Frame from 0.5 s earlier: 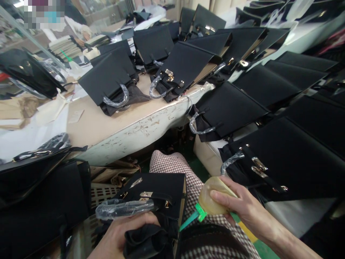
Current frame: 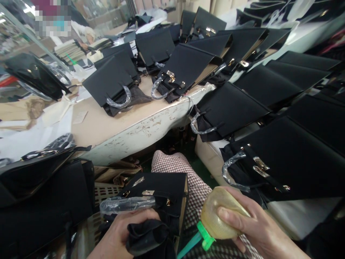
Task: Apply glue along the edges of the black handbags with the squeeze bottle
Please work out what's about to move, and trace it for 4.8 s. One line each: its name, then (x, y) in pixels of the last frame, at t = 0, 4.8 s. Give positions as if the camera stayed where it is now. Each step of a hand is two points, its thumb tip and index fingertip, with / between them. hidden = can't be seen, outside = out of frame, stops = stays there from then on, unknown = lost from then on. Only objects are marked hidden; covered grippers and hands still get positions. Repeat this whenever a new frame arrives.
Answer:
yellowish glue squeeze bottle with green nozzle: (221, 214) (239, 173)
black handbag with plastic-wrapped handles: (153, 209) (147, 189)
left hand: (156, 226)/(159, 232) (157, 174)/(160, 174)
right hand: (215, 206)/(209, 204) (247, 155)/(221, 154)

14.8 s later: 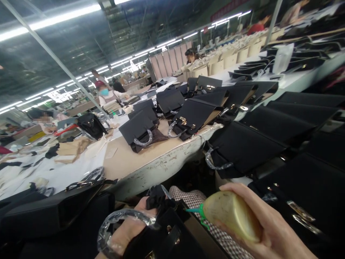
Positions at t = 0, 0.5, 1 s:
yellowish glue squeeze bottle with green nozzle: (231, 214) (237, 207) (223, 203)
black handbag with plastic-wrapped handles: (164, 236) (156, 242) (163, 243)
left hand: (167, 208)/(164, 204) (161, 213)/(171, 203) (172, 208)/(179, 200)
right hand: (219, 217)/(220, 190) (229, 205)/(232, 188) (215, 206)/(218, 187)

